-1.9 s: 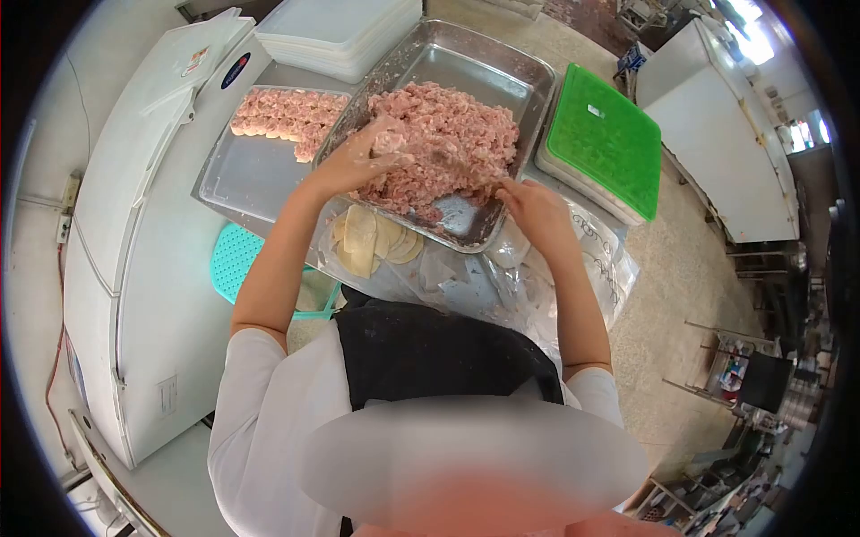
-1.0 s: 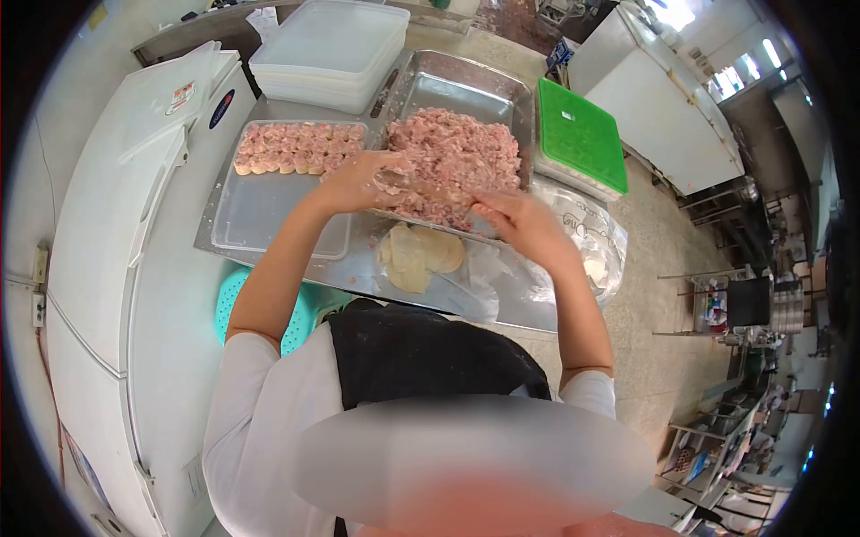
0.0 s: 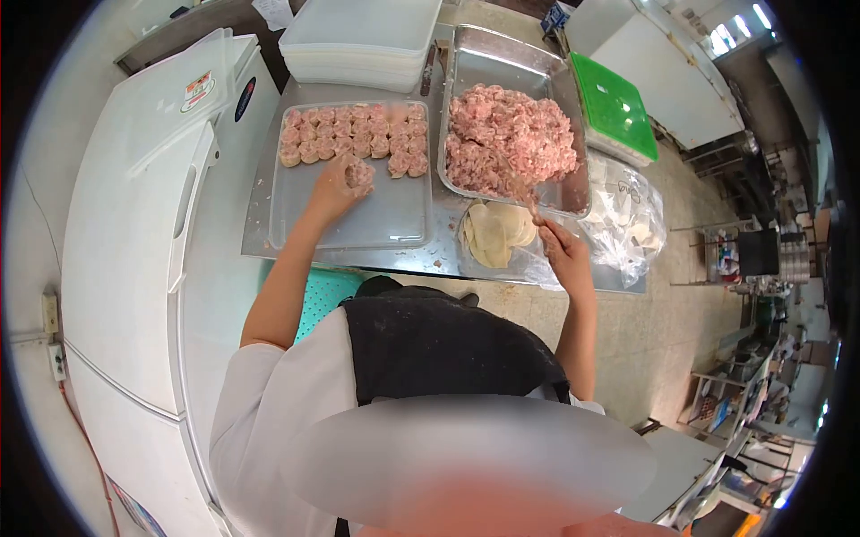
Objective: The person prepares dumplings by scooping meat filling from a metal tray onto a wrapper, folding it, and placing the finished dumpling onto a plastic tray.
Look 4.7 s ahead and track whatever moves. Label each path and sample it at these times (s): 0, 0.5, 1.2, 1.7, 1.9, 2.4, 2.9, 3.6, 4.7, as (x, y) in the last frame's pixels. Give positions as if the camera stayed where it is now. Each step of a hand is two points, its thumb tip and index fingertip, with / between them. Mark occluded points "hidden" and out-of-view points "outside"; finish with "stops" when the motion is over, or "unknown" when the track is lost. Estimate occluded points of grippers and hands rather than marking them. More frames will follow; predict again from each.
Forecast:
flat wooden filling spatula: (529, 207) (546, 199) (554, 176) (539, 197) (566, 188) (502, 190) (542, 149) (605, 152) (590, 171)
open-topped meat dumpling: (357, 176) (384, 160) stops
round dumpling wrapper: hidden hidden (492, 226) (489, 189) (481, 194) (476, 214) (527, 134) (569, 139) (552, 162)
left hand: (370, 190)/(357, 155) (391, 171)/(369, 138) (497, 233)/(494, 223) (483, 177)/(481, 176) (473, 186)/(474, 181) (474, 201)/(474, 201) (482, 100)/(523, 108) (567, 125)/(556, 114) (565, 176)/(565, 145)
right hand: (541, 231)/(538, 223) (566, 232)/(563, 223) (577, 191)/(578, 193) (557, 202)/(557, 203) (581, 195)/(580, 196) (529, 196)/(530, 201) (563, 172)/(559, 158) (625, 178)/(612, 167) (618, 191)/(606, 179)

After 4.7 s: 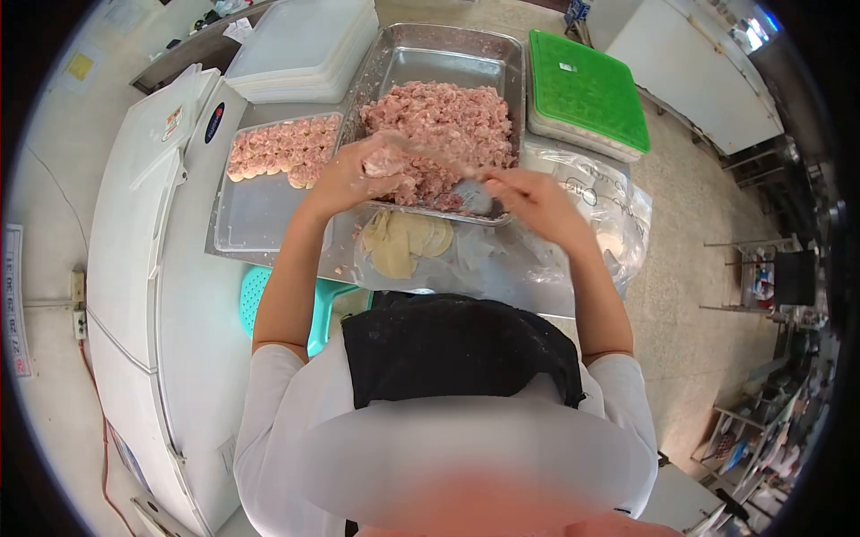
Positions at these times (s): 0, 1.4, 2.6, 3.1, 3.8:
flat wooden filling spatula: (450, 165) (445, 217) (468, 175) (450, 205) (415, 160)
round dumpling wrapper: (383, 162) (283, 177) stops
left hand: (404, 176)/(404, 139) (287, 181)/(270, 155) (399, 244)/(389, 239) (387, 236)/(383, 226) (378, 239)/(384, 221)
right hand: (496, 187)/(486, 173) (452, 259)/(459, 247) (501, 184)/(503, 185) (473, 212)/(478, 216) (435, 167)/(450, 169)

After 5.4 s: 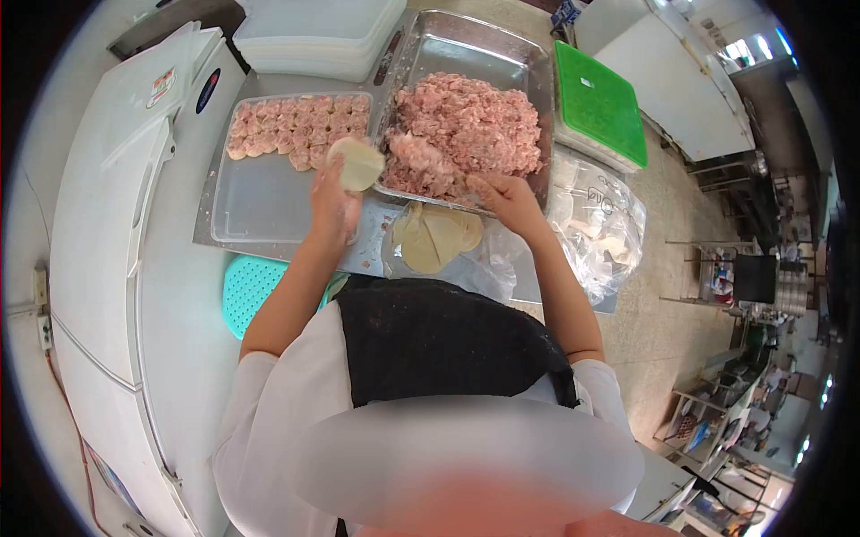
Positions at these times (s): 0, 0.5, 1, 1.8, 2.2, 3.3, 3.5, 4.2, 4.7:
flat wooden filling spatula: (449, 172) (504, 177) (526, 162) (516, 164) (543, 181) (391, 178) (346, 172) (457, 210) (501, 201)
round dumpling wrapper: (357, 165) (433, 154) (468, 148) (457, 150) (493, 162) (334, 146) (312, 155) (279, 172) (285, 160)
left hand: (337, 154)/(342, 141) (396, 127)/(435, 139) (443, 116)/(468, 116) (477, 165)/(458, 141) (511, 183)/(503, 145) (345, 184)/(346, 133) (325, 185)/(325, 131) (283, 180)/(267, 155) (298, 182)/(282, 152)
right hand: (471, 187)/(469, 190) (529, 200)/(533, 194) (555, 187)/(553, 176) (548, 184)/(545, 170) (573, 203)/(562, 185) (432, 203)/(434, 184) (393, 203)/(398, 182) (467, 252)/(468, 242) (536, 217)/(547, 221)

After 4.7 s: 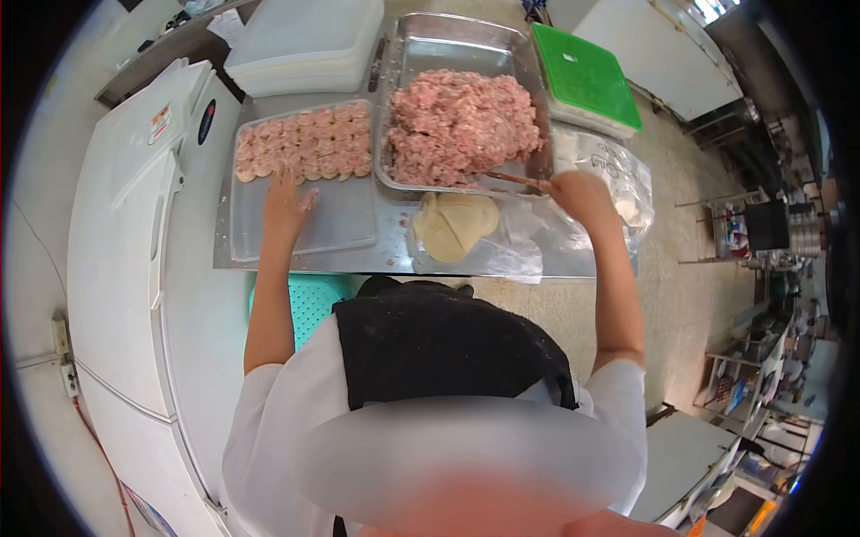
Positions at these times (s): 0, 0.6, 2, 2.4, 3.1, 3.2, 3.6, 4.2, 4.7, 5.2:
flat wooden filling spatula: (511, 179) (482, 178) (487, 141) (500, 135) (526, 129) (534, 112) (488, 140) (488, 111) (428, 175) (484, 143)
round dumpling wrapper: hidden (459, 227) (430, 123) (462, 141) (459, 133) (463, 131) (453, 125) (459, 108) (373, 130) (440, 133)
left hand: (311, 193)/(292, 166) (462, 234)/(461, 221) (393, 94)/(427, 90) (436, 111)/(464, 118) (419, 109)/(454, 106) (422, 109)/(458, 107) (415, 104)/(453, 106) (456, 98)/(463, 87) (390, 137)/(369, 114) (449, 154)/(447, 111)
right hand: (547, 188)/(558, 191) (507, 175)/(508, 177) (514, 167)/(514, 155) (524, 160)/(525, 149) (559, 156)/(555, 147) (563, 143)/(559, 134) (526, 159)/(517, 154) (533, 142)/(527, 126) (453, 174)/(462, 176) (530, 155)/(522, 147)

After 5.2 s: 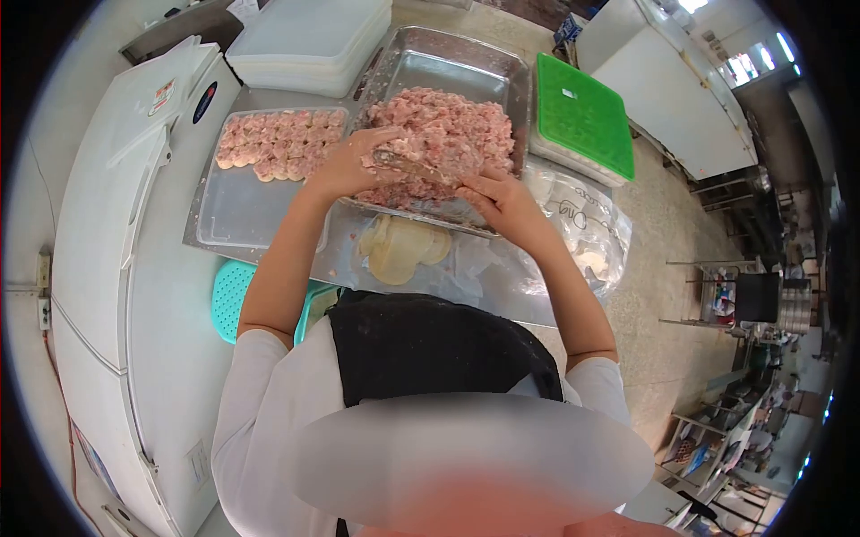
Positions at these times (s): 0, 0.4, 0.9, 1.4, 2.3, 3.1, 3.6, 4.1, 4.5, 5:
flat wooden filling spatula: (423, 172) (469, 182) (503, 169) (434, 175) (408, 225) (422, 207) (455, 199) (416, 184) (415, 157) (405, 159)
round dumpling wrapper: (386, 156) (423, 178) (434, 170) (393, 165) (243, 177) (247, 173) stops
round dumpling wrapper: hidden hidden hidden hidden hidden hidden (395, 251) (354, 226) (339, 162) (383, 143)
left hand: (392, 178)/(400, 134) (432, 197)/(437, 158) (459, 186)/(454, 142) (408, 182)/(399, 140) (247, 187)/(233, 161) (267, 189)/(256, 161) (411, 260)/(409, 251) (337, 212)/(351, 200) (314, 149)/(335, 138) (333, 109)/(376, 106)
right hand: (470, 191)/(466, 181) (510, 199)/(503, 188) (539, 193)/(537, 181) (491, 199)/(493, 182) (420, 266)/(419, 258) (447, 218)/(454, 219) (483, 194)/(485, 195) (429, 194)/(443, 197) (433, 177)/(426, 183) (446, 191)/(448, 177)

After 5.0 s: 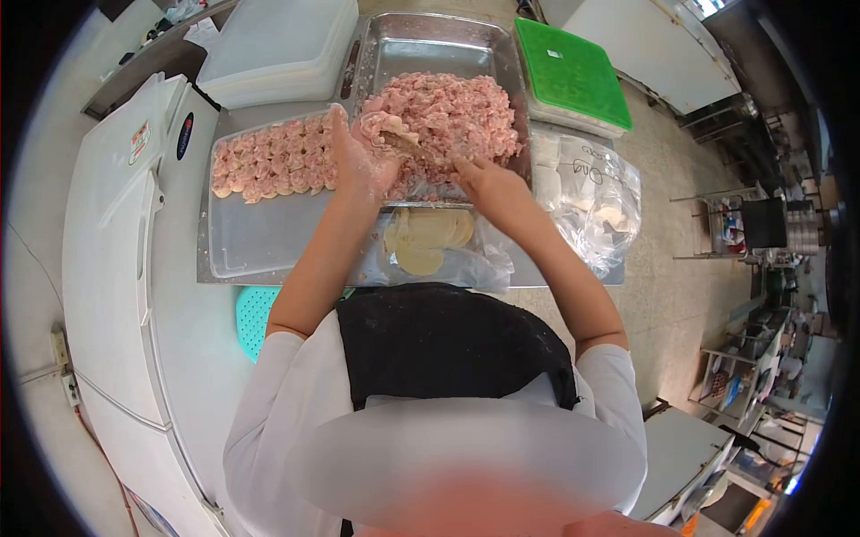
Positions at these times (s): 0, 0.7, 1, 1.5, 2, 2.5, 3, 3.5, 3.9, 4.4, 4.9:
flat wooden filling spatula: (419, 150) (487, 147) (484, 143) (508, 156) (412, 159) (410, 197) (424, 200) (461, 180) (469, 164) (460, 200) (442, 189)
round dumpling wrapper: (391, 137) (457, 135) (437, 147) (449, 160) (335, 176) (230, 222) (239, 198) stops
round dumpling wrapper: hidden hidden hidden hidden hidden hidden hidden hidden (429, 236) (409, 217) (335, 209)
left hand: (332, 113)/(375, 101) (465, 156)/(465, 100) (455, 163)/(441, 136) (473, 176)/(463, 138) (364, 198)/(352, 165) (245, 236)/(230, 210) (248, 199)/(224, 180) (319, 217)/(311, 189) (445, 234)/(444, 222) (391, 207)/(396, 201) (325, 204)/(334, 191)
right hand: (468, 175)/(466, 160) (540, 172)/(527, 164) (528, 162)/(518, 148) (549, 172)/(536, 159) (466, 181)/(461, 158) (426, 217)/(425, 202) (451, 240)/(450, 231) (486, 190)/(490, 189) (500, 178)/(502, 179) (489, 197)/(491, 199) (463, 186)/(477, 189)

